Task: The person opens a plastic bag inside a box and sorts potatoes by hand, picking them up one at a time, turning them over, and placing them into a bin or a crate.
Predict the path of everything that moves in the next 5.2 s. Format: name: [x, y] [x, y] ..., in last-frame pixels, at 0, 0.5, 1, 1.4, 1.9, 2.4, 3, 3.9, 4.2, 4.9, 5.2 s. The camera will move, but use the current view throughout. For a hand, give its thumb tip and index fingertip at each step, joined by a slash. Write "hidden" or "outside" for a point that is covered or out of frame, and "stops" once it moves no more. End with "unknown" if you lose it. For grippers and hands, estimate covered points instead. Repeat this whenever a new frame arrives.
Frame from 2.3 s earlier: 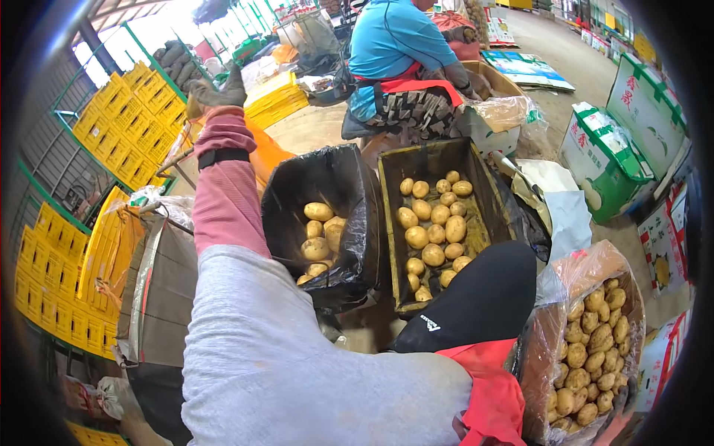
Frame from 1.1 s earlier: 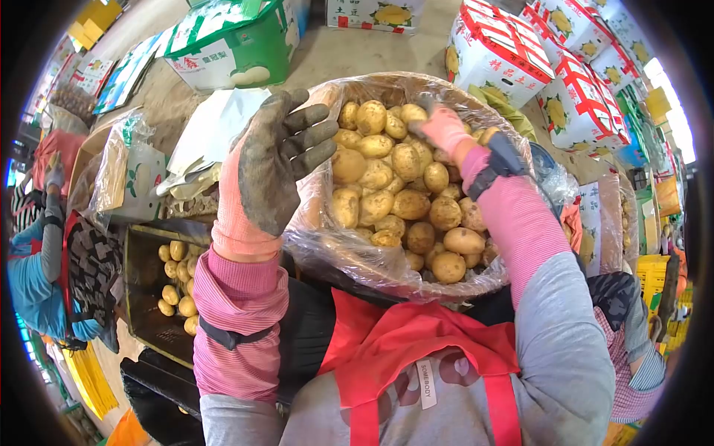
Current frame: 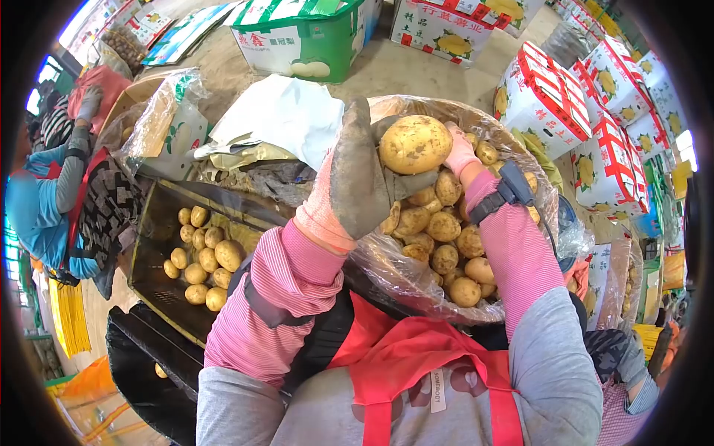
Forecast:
oval yellow potato: [415, 145] [430, 180] [455, 283] [469, 261] [465, 275] [461, 287] [164, 282] hidden hidden hidden hidden
large oval yellow potato: hidden [502, 157] [508, 226] [508, 235] [506, 248] [498, 247] [144, 228] hidden hidden hidden hidden
left hand: [354, 100]/[418, 117] [418, 143]/[432, 129] [481, 243]/[484, 214] [483, 269]/[515, 195] [481, 279]/[519, 203] [483, 286]/[487, 209] [141, 285]/[151, 226] [232, 107]/[262, 81] [386, 152]/[383, 123] [376, 136]/[364, 118] [455, 229]/[455, 163]
right hand: [425, 139]/[441, 131] [521, 182]/[506, 151] [507, 259]/[510, 200] [514, 272]/[513, 203] [512, 290]/[506, 218] [513, 253]/[511, 213] [542, 216]/[514, 205] [488, 232]/[479, 207] [467, 229]/[465, 219] [447, 181]/[434, 173] [500, 279]/[509, 215]

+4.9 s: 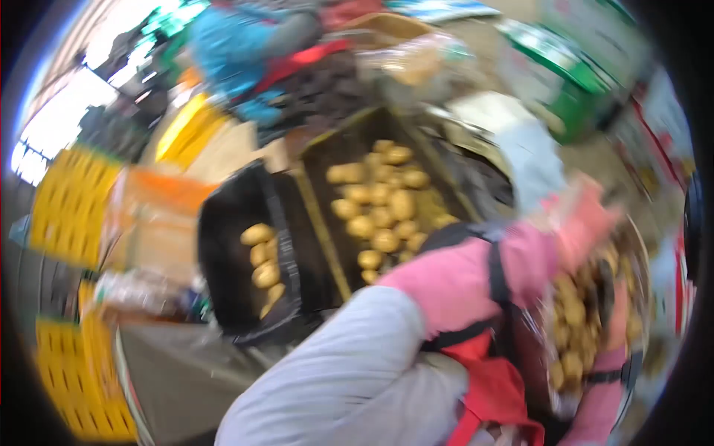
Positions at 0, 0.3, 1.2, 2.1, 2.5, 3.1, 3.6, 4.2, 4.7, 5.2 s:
round brownish potato: hidden [622, 337] [629, 290] [620, 223] [618, 248] [624, 251] [592, 339] [584, 352] [466, 175] hidden
dirt-speckled potato: hidden hidden hidden hidden hidden [568, 307] [622, 352] [619, 338] [487, 128] hidden
left hand: [608, 217]/[605, 199] [630, 300]/[642, 267] [619, 288]/[640, 268] [623, 195]/[627, 198] [623, 218]/[626, 221] [629, 223]/[636, 228] [621, 334]/[630, 316] [611, 352]/[628, 326] [467, 139]/[487, 140] [432, 160]/[429, 145]
right hand: [603, 283]/[599, 270] [604, 364]/[631, 328] [619, 331]/[599, 326] [579, 314]/[586, 295] [545, 305]/[563, 284] [563, 320]/[575, 296] [638, 346]/[608, 349] [639, 349]/[604, 345] [618, 356]/[619, 340] [613, 351]/[609, 338]

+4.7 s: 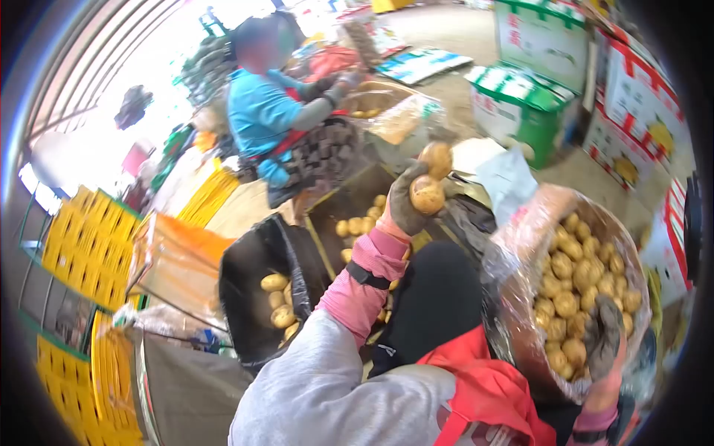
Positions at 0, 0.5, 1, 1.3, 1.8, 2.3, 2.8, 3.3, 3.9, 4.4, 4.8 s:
large round yellow potato: hidden hidden hidden hidden hidden [607, 293] [589, 291] [583, 261] [591, 239] [590, 251] [598, 266]
large brownish potato: hidden hidden hidden hidden hidden hidden hidden hidden [624, 269] [608, 287] [598, 301]
left hand: [421, 169]/[438, 168] [414, 199]/[411, 188] [552, 230]/[558, 210] [568, 220]/[570, 209] [573, 224]/[573, 214] [593, 314]/[608, 265] [570, 305]/[602, 268] [576, 272]/[589, 251] [586, 251]/[596, 230] [584, 252]/[598, 238] [593, 265]/[604, 256]
right hand: [607, 309]/[604, 297] [598, 304]/[591, 296] [632, 295]/[624, 285] [647, 292]/[646, 289] [617, 326]/[629, 324] [631, 285]/[600, 275] [604, 299]/[597, 284] [635, 310]/[640, 285] [619, 293]/[634, 255] [627, 293]/[602, 283] [617, 293]/[591, 295]

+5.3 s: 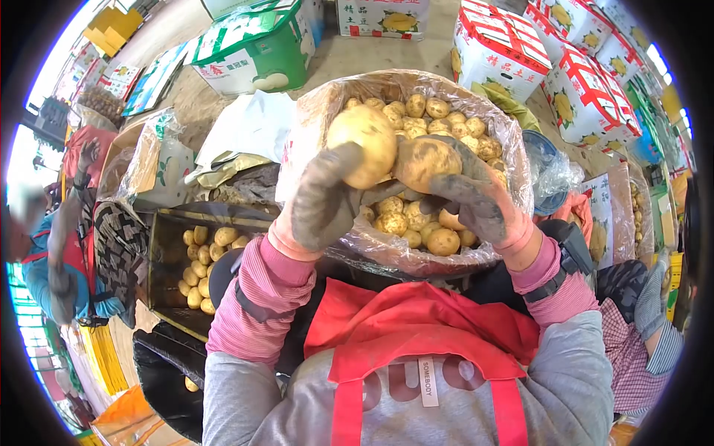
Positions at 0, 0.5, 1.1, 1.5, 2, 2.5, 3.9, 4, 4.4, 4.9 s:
large round yellow potato: [361, 145] [390, 162] [394, 164] [425, 199] [422, 198] [425, 212] [378, 155] [373, 152] [133, 197] [200, 281]
large brownish potato: [428, 163] [446, 178] [444, 165] [447, 142] [444, 150] [455, 155] [431, 161] [416, 172] [173, 204] [123, 324]
left hand: [341, 146]/[373, 122] [391, 173]/[392, 128] [392, 181]/[398, 134] [435, 245]/[422, 167] [430, 242]/[422, 163] [432, 252]/[428, 173] [364, 161]/[392, 132] [351, 157]/[389, 133] [115, 216]/[151, 175] [166, 283]/[184, 259]
right hand: [437, 187]/[420, 148] [456, 163]/[433, 153] [466, 140]/[423, 137] [465, 151]/[431, 137] [472, 155]/[451, 132] [474, 149]/[445, 136] [435, 194]/[434, 133] [429, 202]/[432, 134] [445, 201]/[438, 145] [431, 197]/[422, 154]

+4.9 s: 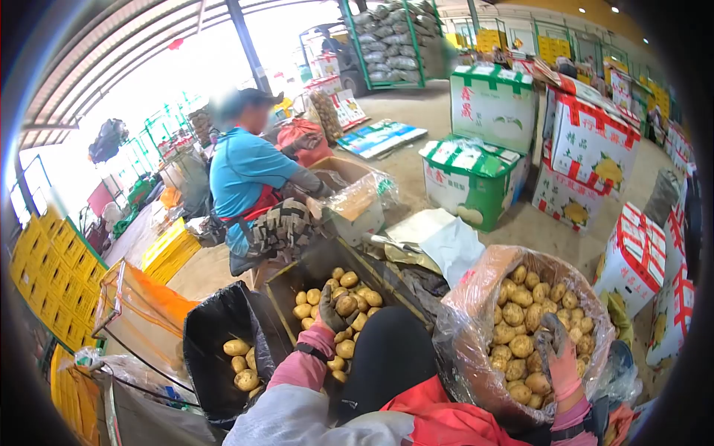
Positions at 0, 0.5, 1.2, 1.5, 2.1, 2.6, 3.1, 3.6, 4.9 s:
large brownish potato: [294, 272] [208, 283] hidden hidden hidden hidden hidden hidden hidden
round yellow potato: hidden hidden hidden hidden hidden [524, 297] [514, 281] [531, 307] hidden
dirt-speckled potato: hidden hidden hidden hidden hidden [564, 314] [538, 308] hidden hidden
left hand: [323, 283]/[348, 283] [200, 283]/[204, 271] [327, 244]/[339, 236] [522, 313]/[530, 288] [522, 324]/[526, 303] [523, 286]/[532, 289] [509, 270]/[518, 270] [526, 285]/[544, 290] [358, 248]/[367, 236]
right hand: [541, 344]/[550, 317] [544, 338]/[545, 323] [589, 317]/[589, 305] [600, 326]/[598, 321] [567, 372]/[576, 360] [559, 320]/[567, 305] [539, 311]/[541, 311] [553, 334]/[555, 316] [594, 312]/[589, 308]

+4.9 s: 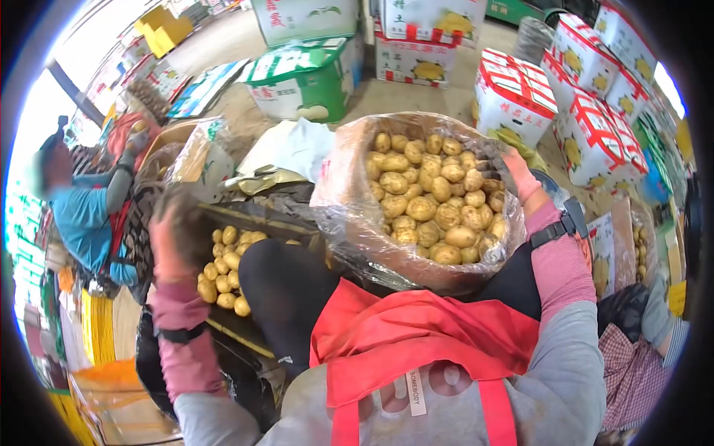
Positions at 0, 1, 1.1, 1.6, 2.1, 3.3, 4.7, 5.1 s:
oblong yellow potato: hidden [394, 160] [397, 165] [318, 127] [335, 127] [381, 194] [378, 219] [375, 224]
large oblong speckled potato: hidden hidden hidden hidden hidden [438, 170] [411, 191] [411, 192]
left hand: [185, 209]/[186, 193] [328, 128]/[334, 121] [342, 133]/[347, 122] [302, 120]/[312, 115] [322, 124]/[325, 116] [387, 184]/[397, 168] [405, 183]/[413, 184] [406, 190]/[414, 189]
right hand: [486, 150]/[478, 148] [394, 149]/[385, 156] [395, 159]/[389, 157] [394, 158]/[396, 153] [381, 166]/[391, 156] [461, 192]/[442, 178] [433, 196]/[424, 189] [434, 205]/[421, 184]

